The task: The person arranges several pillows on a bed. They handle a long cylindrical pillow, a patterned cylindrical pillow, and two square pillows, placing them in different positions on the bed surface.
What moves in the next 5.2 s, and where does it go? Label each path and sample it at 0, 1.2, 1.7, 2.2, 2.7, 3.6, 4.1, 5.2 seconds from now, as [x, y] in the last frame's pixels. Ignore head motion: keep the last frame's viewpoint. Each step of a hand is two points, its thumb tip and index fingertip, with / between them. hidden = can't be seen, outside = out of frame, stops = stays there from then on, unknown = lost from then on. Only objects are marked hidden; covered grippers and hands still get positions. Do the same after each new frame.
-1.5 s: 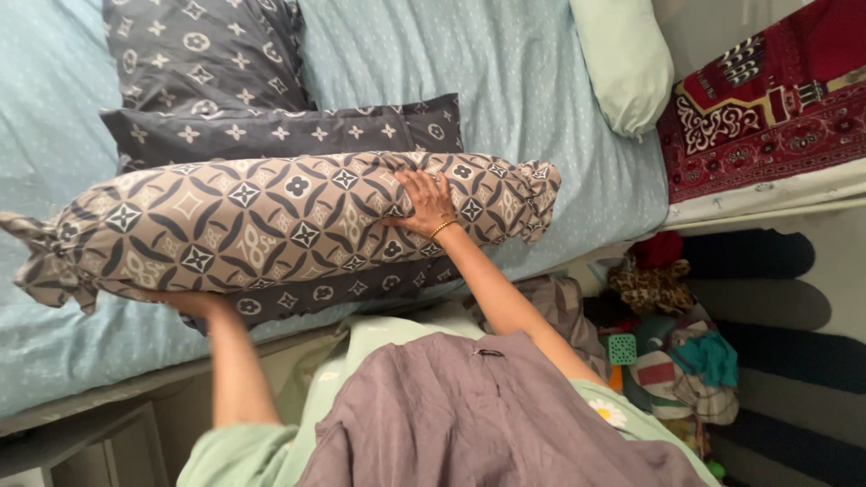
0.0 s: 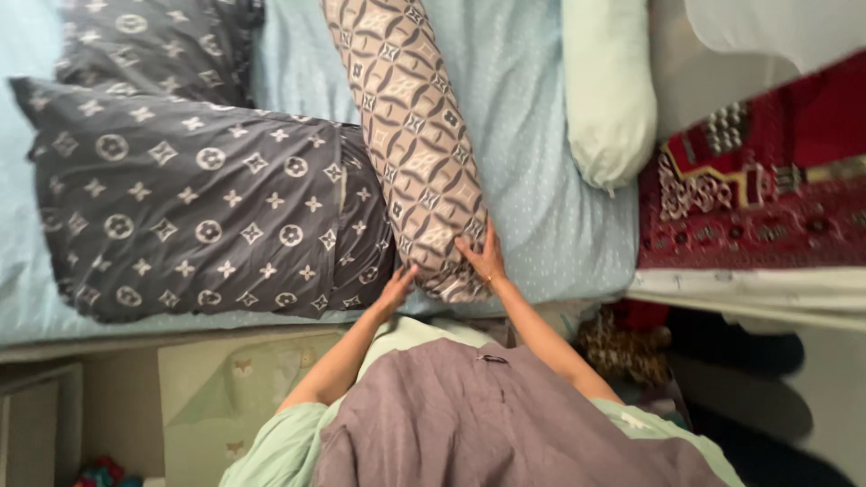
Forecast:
beige patterned bolster pillow: [403, 108] [534, 54] [564, 52] [567, 47] [579, 42] [553, 31] stops
dark gray monogram pillow: [216, 210] [216, 210] [216, 210] [216, 210] [216, 210] [233, 193] [234, 173] [317, 161]
left hand: [415, 269]/[402, 266] [487, 81]/[490, 80] [548, 110]/[514, 96] [548, 153]/[541, 103] [501, 178]/[497, 148] [341, 214]/[330, 199] [306, 166]/[317, 165] [258, 151]/[262, 154]
right hand: [456, 242]/[488, 216] [592, 168]/[593, 156] [584, 151]/[584, 148] [581, 150]/[597, 132] [544, 150]/[560, 116] [417, 262]/[421, 243] [401, 252]/[409, 251] [195, 239]/[231, 214]

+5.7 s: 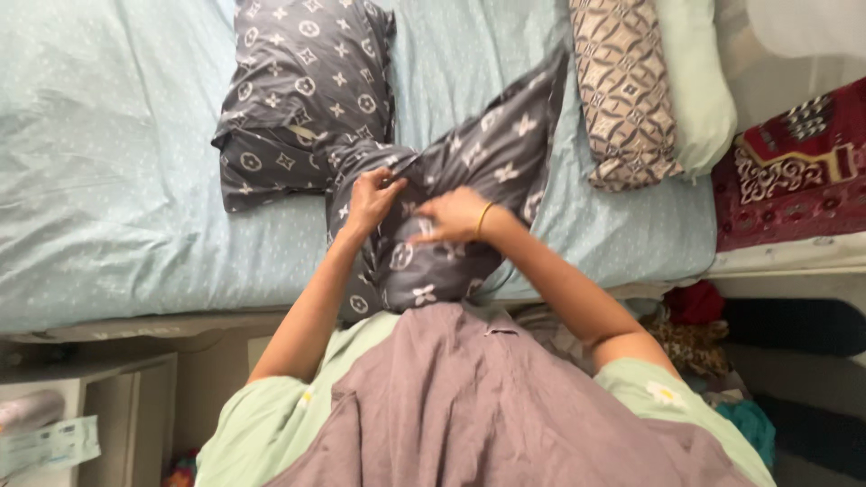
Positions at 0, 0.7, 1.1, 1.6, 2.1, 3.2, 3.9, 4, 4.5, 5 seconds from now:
dark gray monogram pillow: [440, 203] [452, 207] [465, 221] [475, 236] [482, 235] [447, 189] [406, 187] [401, 186] [398, 182] [411, 172]
left hand: [402, 187]/[395, 188] [432, 269]/[422, 272] [456, 252]/[457, 257] [524, 319]/[531, 317] [402, 254]/[397, 243] [337, 239]/[321, 239] [381, 198]/[374, 170] [369, 193]/[362, 168] [305, 161]/[288, 164] [309, 185]/[291, 167]
right hand: [413, 246]/[422, 211] [433, 245]/[428, 234] [437, 230]/[434, 226] [553, 211]/[546, 211] [542, 241]/[547, 244] [564, 210]/[564, 220] [386, 234]/[381, 212] [411, 223]/[408, 200] [477, 169]/[505, 163] [527, 177]/[525, 176]

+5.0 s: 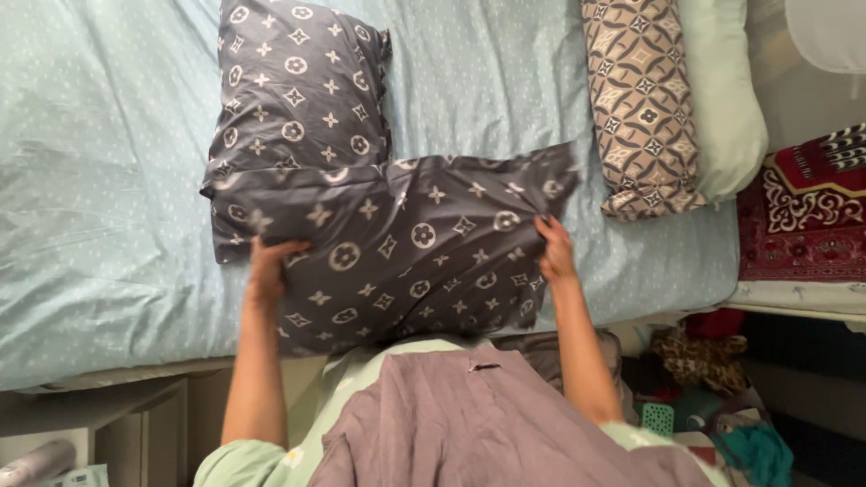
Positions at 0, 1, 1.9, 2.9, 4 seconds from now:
dark gray monogram pillow: [403, 250] [453, 284] [446, 298] [414, 276] [430, 254]
left hand: [299, 248]/[282, 225] [438, 312]/[424, 267] [455, 307]/[450, 278] [465, 300]/[469, 277] [458, 282]/[465, 258]
right hand: [539, 219]/[538, 215] [512, 309]/[510, 302] [462, 299]/[468, 296] [469, 279]/[469, 257] [491, 278]/[494, 239]

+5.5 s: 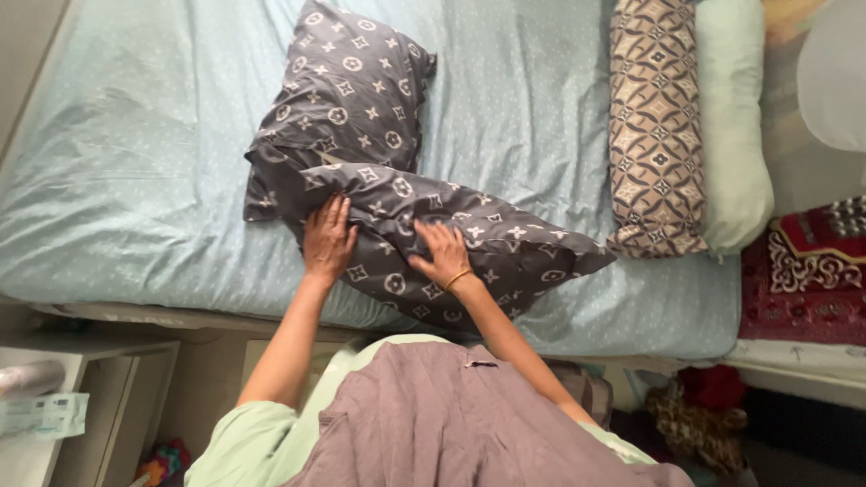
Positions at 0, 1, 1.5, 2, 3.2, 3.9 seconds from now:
dark gray monogram pillow: [426, 243] [435, 243] [430, 243] [434, 243] [442, 265] [427, 242]
left hand: [358, 226]/[347, 195] [367, 226]/[371, 200] [344, 196]/[334, 176] [353, 207]/[341, 197] [338, 241]/[341, 225] [284, 220]/[269, 225]
right hand: [409, 260]/[415, 222] [422, 235]/[432, 208] [475, 212]/[487, 191] [477, 224]/[490, 209] [547, 225]/[555, 237] [599, 220]/[595, 224]

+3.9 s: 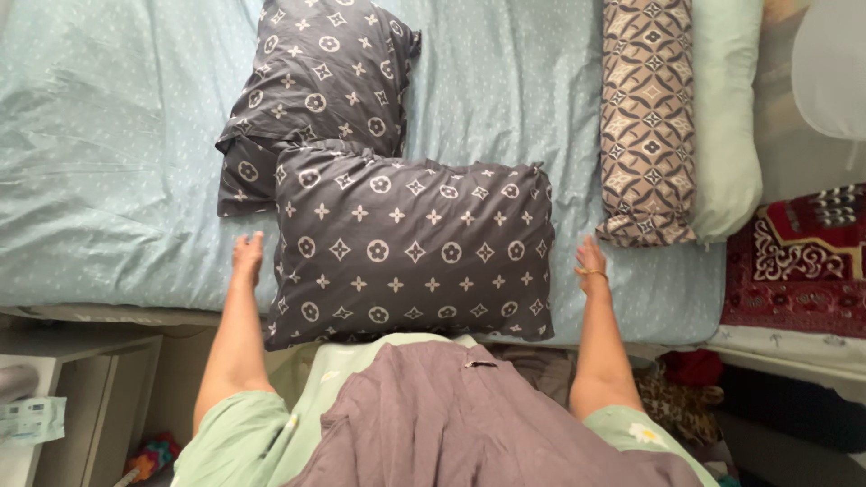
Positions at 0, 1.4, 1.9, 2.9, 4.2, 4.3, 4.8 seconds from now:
dark gray monogram pillow: [413, 248] [431, 244] [416, 267] [422, 258] [416, 267] [411, 265] [431, 272]
left hand: [262, 226]/[247, 230] [295, 236]/[297, 231] [332, 248]/[298, 214] [469, 270]/[469, 234] [325, 223]/[311, 196] [312, 225]/[300, 202] [328, 238]/[318, 224]
right hand: [587, 229]/[583, 231] [570, 248]/[579, 243] [464, 258]/[475, 237] [492, 217]/[504, 192] [403, 261]/[404, 238] [397, 250]/[400, 224] [366, 292]/[360, 255]

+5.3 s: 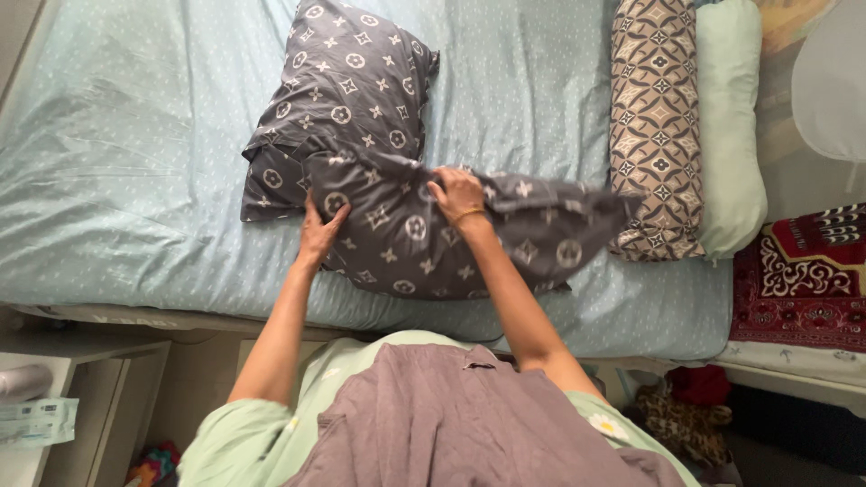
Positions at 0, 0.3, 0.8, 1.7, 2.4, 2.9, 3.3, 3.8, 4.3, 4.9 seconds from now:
dark gray monogram pillow: [453, 227] [443, 206] [421, 194] [431, 190] [391, 179] [396, 200] [396, 243] [394, 235] [394, 261] [411, 230]
left hand: [345, 209]/[307, 187] [351, 202]/[319, 188] [338, 227]/[303, 224] [350, 195]/[349, 200] [275, 191]/[271, 199] [248, 201]/[253, 204] [229, 231]/[218, 233] [322, 203]/[326, 192] [248, 218]/[233, 221] [311, 153]/[296, 151]
right hand: [430, 184]/[436, 174] [491, 228]/[508, 206] [519, 239]/[543, 241] [431, 222]/[425, 227] [478, 205]/[493, 217] [534, 223]/[529, 222] [559, 257]/[546, 260] [488, 250]/[476, 249] [567, 281]/[554, 286] [553, 277]/[541, 274]

